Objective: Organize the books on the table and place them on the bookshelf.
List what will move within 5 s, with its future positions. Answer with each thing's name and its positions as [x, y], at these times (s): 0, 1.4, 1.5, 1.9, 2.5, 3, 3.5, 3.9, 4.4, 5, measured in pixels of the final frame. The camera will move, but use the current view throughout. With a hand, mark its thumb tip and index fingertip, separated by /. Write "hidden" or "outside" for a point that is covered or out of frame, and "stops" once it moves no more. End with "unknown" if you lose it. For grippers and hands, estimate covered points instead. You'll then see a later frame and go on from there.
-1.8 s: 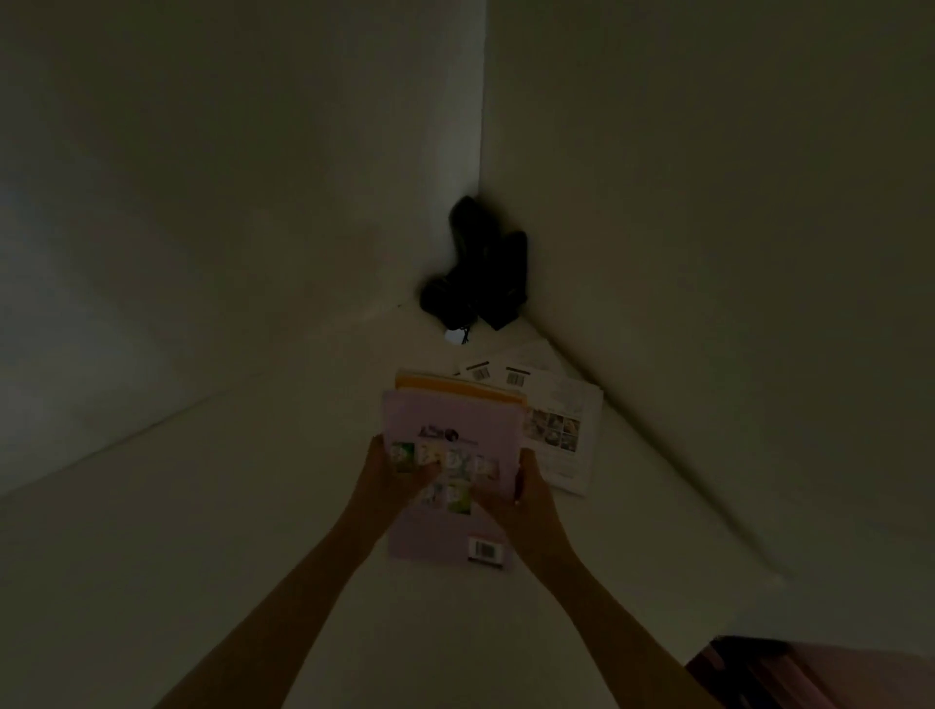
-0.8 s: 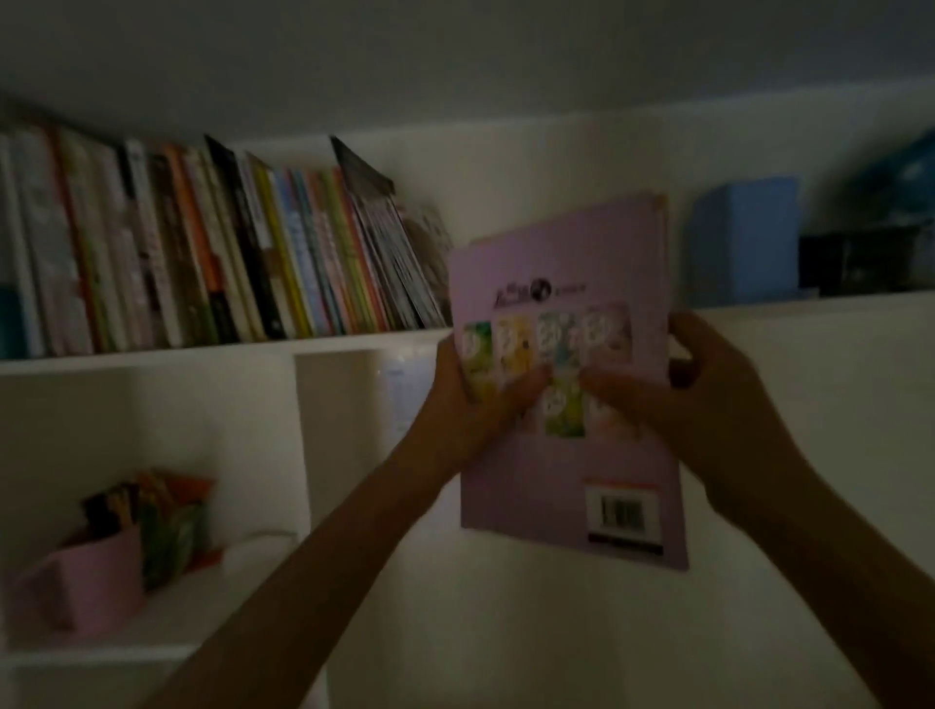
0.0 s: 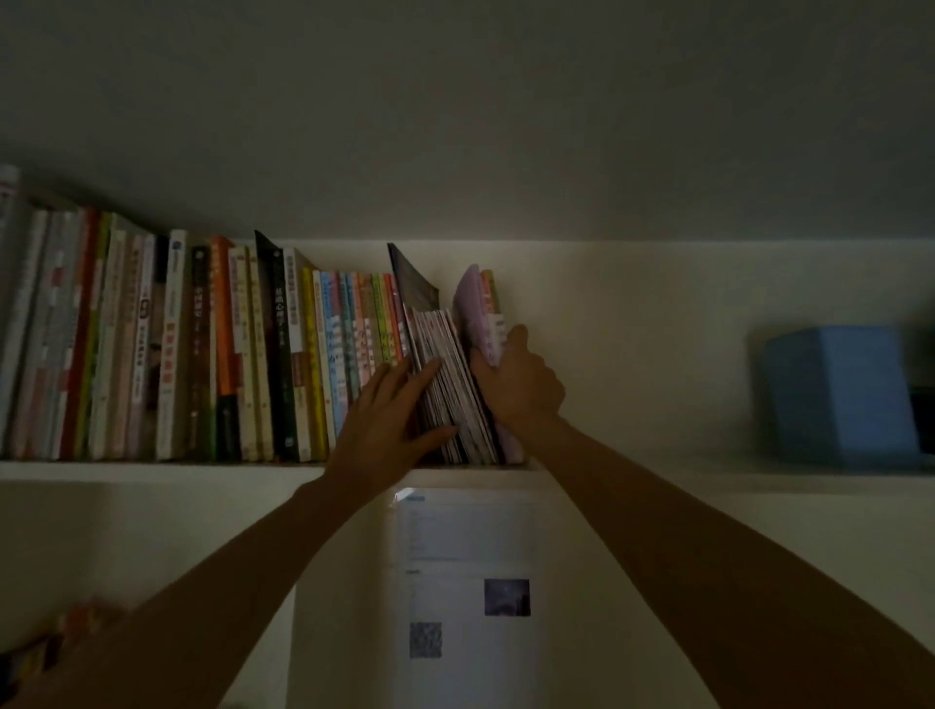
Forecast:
left hand: [464, 427]/[430, 348] outside outside outside outside outside outside outside outside outside
right hand: [472, 347]/[506, 338] outside outside unknown

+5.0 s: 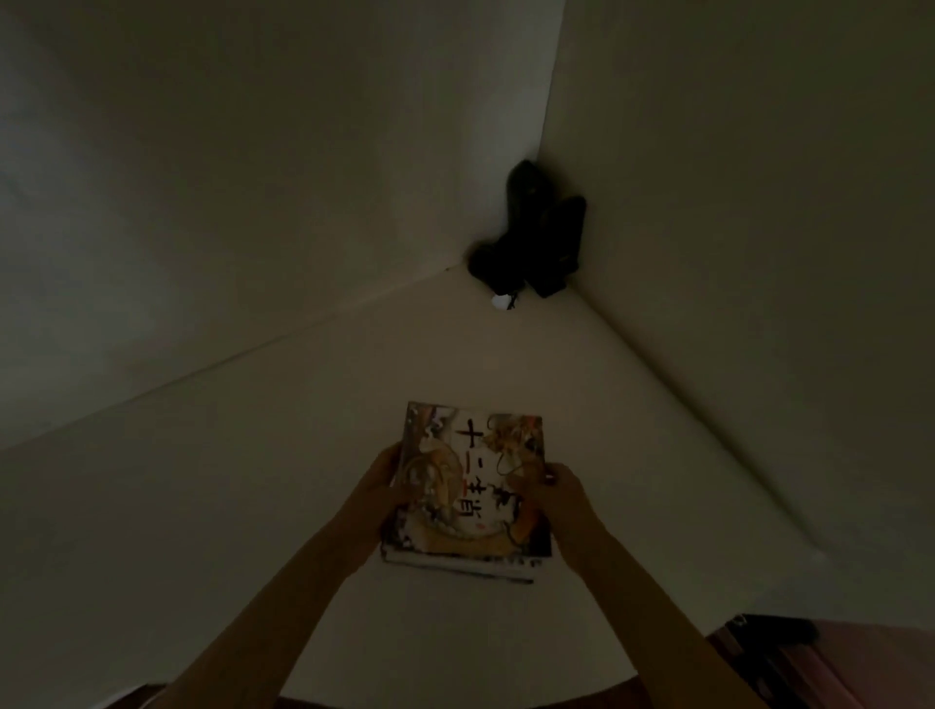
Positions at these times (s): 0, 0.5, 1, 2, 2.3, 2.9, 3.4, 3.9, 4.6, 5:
stack of picture books with dragon cover: [469, 488] [441, 452] [405, 464] [375, 462] [367, 482] [379, 530] [387, 521] [368, 524] [354, 519] [374, 514]
left hand: [426, 480]/[422, 442] [371, 428]/[386, 414] [308, 445]/[315, 425] [283, 458]/[292, 440] [284, 457]/[294, 440] [331, 469]/[337, 451] [293, 484]/[264, 490] [312, 538]/[296, 557] [300, 516]/[287, 522] [309, 505]/[308, 499]
right hand: [499, 480]/[517, 467] [490, 439]/[494, 437] [483, 438]/[478, 426] [468, 439]/[476, 430] [435, 445]/[441, 432] [439, 455]/[427, 437] [418, 460]/[412, 451] [403, 471]/[446, 423] [389, 479]/[410, 478] [430, 484]/[432, 474]

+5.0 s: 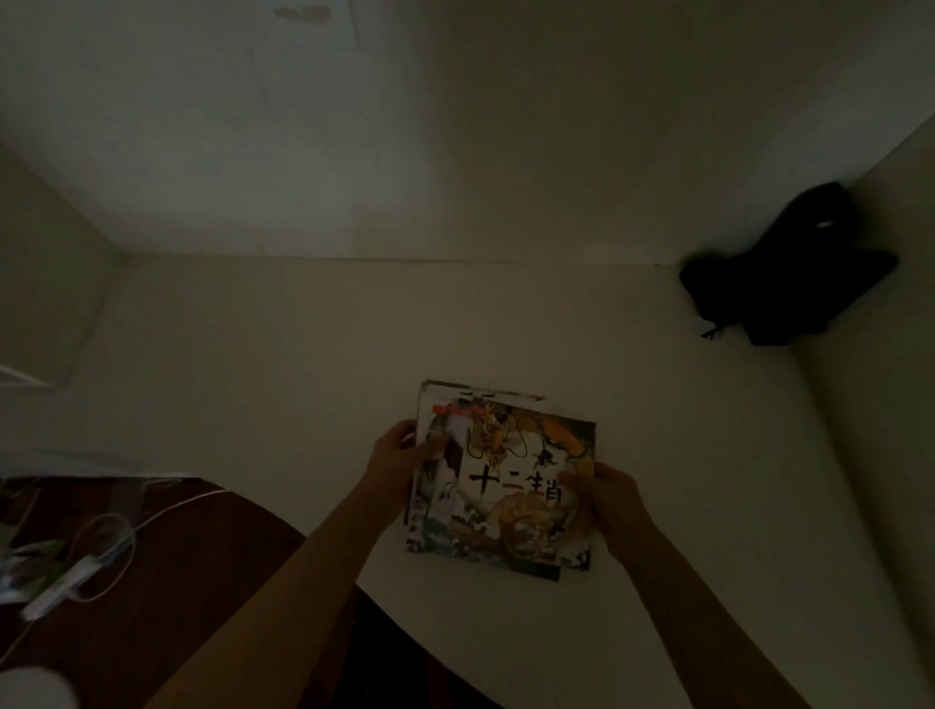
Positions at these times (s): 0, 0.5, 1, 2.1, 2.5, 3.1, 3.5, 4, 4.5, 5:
stack of picture books with dragon cover: [500, 479] [514, 478] [482, 472] [512, 457] [513, 462] [439, 452] outside hidden hidden hidden
left hand: [444, 437]/[442, 429] [440, 429]/[430, 425] [459, 440]/[452, 412] [478, 408]/[481, 405] [470, 394]/[474, 399] [399, 437]/[396, 407] outside unknown
right hand: [557, 478]/[559, 468] [603, 463]/[613, 466] [511, 455]/[554, 437] [576, 429]/[562, 437] [579, 427]/[552, 434] [489, 440]/[500, 408] [140, 393]/[178, 324] unknown

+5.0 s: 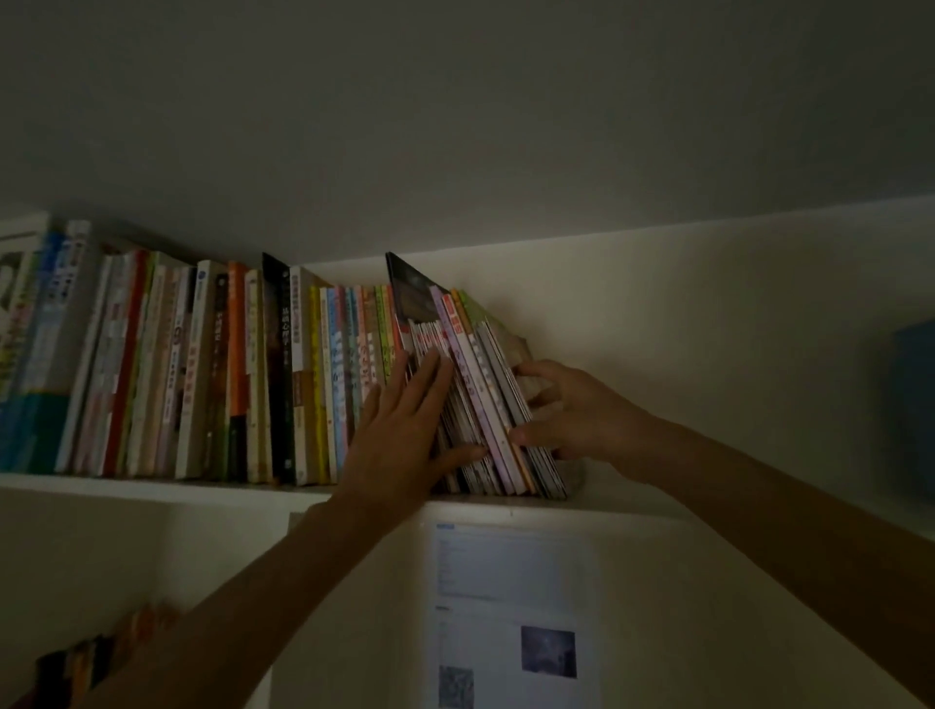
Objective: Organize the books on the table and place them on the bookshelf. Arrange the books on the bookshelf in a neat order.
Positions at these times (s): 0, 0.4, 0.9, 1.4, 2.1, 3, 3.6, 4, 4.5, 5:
stack of purple, orange and green books: [482, 392] [482, 392] [482, 392] [518, 403] [494, 329] [270, 360] [282, 383] [278, 384] [270, 389] [247, 388]
stack of picture books with dragon cover: [529, 409] [523, 407] [531, 409] [575, 395] [587, 398] [464, 395] [481, 384] [492, 402] [493, 401] [490, 386]
bundle of thin white booklets: [456, 409] [456, 409] [456, 409] [456, 409] [456, 409] [398, 400] [426, 383] [442, 403] [447, 401] [445, 380]
left hand: [487, 451]/[445, 351] [435, 356]/[425, 314] [426, 299]/[430, 278] [525, 314]/[457, 261] [516, 341]/[457, 290] [292, 361]/[222, 298] [297, 391]/[221, 341] [295, 390]/[213, 336] [286, 392]/[196, 338] [267, 391]/[181, 334]
right hand: [505, 433]/[501, 371] [492, 403]/[511, 347] [518, 393]/[513, 356] [572, 377]/[565, 351] [586, 383]/[585, 371] [405, 444]/[485, 354] [437, 423]/[496, 369] [437, 422]/[495, 372] [444, 422]/[500, 383] [454, 413]/[508, 360]

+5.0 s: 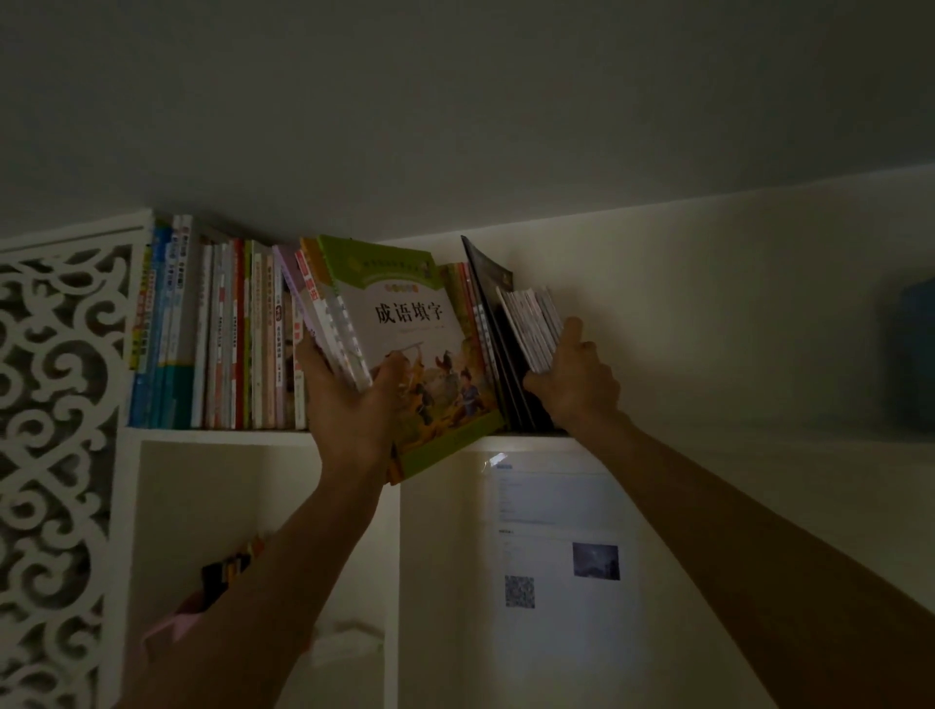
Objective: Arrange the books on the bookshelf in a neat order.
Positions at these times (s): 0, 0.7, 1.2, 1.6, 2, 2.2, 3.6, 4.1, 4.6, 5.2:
stack of purple, orange and green books: [392, 354] [547, 311] [548, 333] [512, 342] stops
stack of picture books with dragon cover: [555, 348] [684, 344] [629, 345] [570, 354] [560, 354] [561, 353] [554, 357] [554, 357] [554, 357] [561, 360]
bundle of thin white booklets: [529, 344] [644, 344] [601, 346] [546, 355] [537, 355] [537, 354] [514, 353] [514, 353] [514, 353] [535, 361]
dark magazine with bird cover: [494, 329] [494, 329] [494, 329] [496, 332] [475, 317] [472, 318] [276, 306] [345, 324] [368, 320] [374, 338]
left hand: [400, 356]/[331, 314] [529, 315]/[467, 264] [552, 329]/[505, 306] [500, 340]/[483, 318] [466, 309]/[446, 283] [474, 341]/[449, 292] [261, 331]/[238, 277] [352, 342]/[323, 303] [403, 343]/[378, 309] [496, 362]/[469, 301]
right hand: [523, 372]/[565, 326] [634, 345]/[672, 322] [579, 348]/[615, 322] [518, 360]/[566, 304] [508, 371]/[566, 308] [503, 376]/[564, 303] [385, 357]/[398, 290] [386, 356]/[396, 300] [464, 341]/[465, 313] [530, 342]/[554, 305]

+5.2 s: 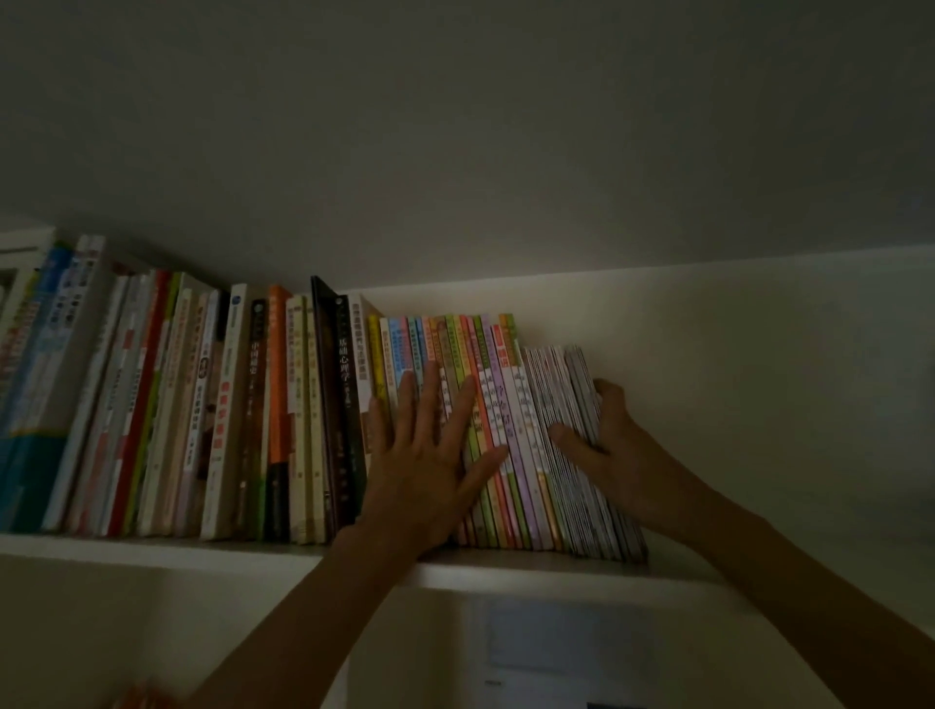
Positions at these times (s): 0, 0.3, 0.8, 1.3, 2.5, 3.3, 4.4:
stack of picture books with dragon cover: [599, 450] [611, 452] [653, 446] [651, 447] [657, 447] [573, 444] [578, 447]
bundle of thin white booklets: [564, 450] [574, 452] [613, 446] [614, 446] [620, 448] [541, 445] [541, 442]
white book with red spine: [492, 431] [492, 431] [509, 432] [517, 397] [532, 421] stops
left hand: [504, 448]/[468, 361] [497, 352]/[493, 312] [497, 321]/[490, 303] [523, 378]/[497, 349] [596, 449]/[531, 356] [528, 525]/[475, 382] [345, 409]/[330, 345]
right hand: [546, 420]/[572, 372] [520, 417]/[574, 341] [573, 416]/[617, 341] [580, 438]/[613, 383] [585, 423]/[617, 387] [513, 433]/[564, 366] [353, 422]/[369, 412]

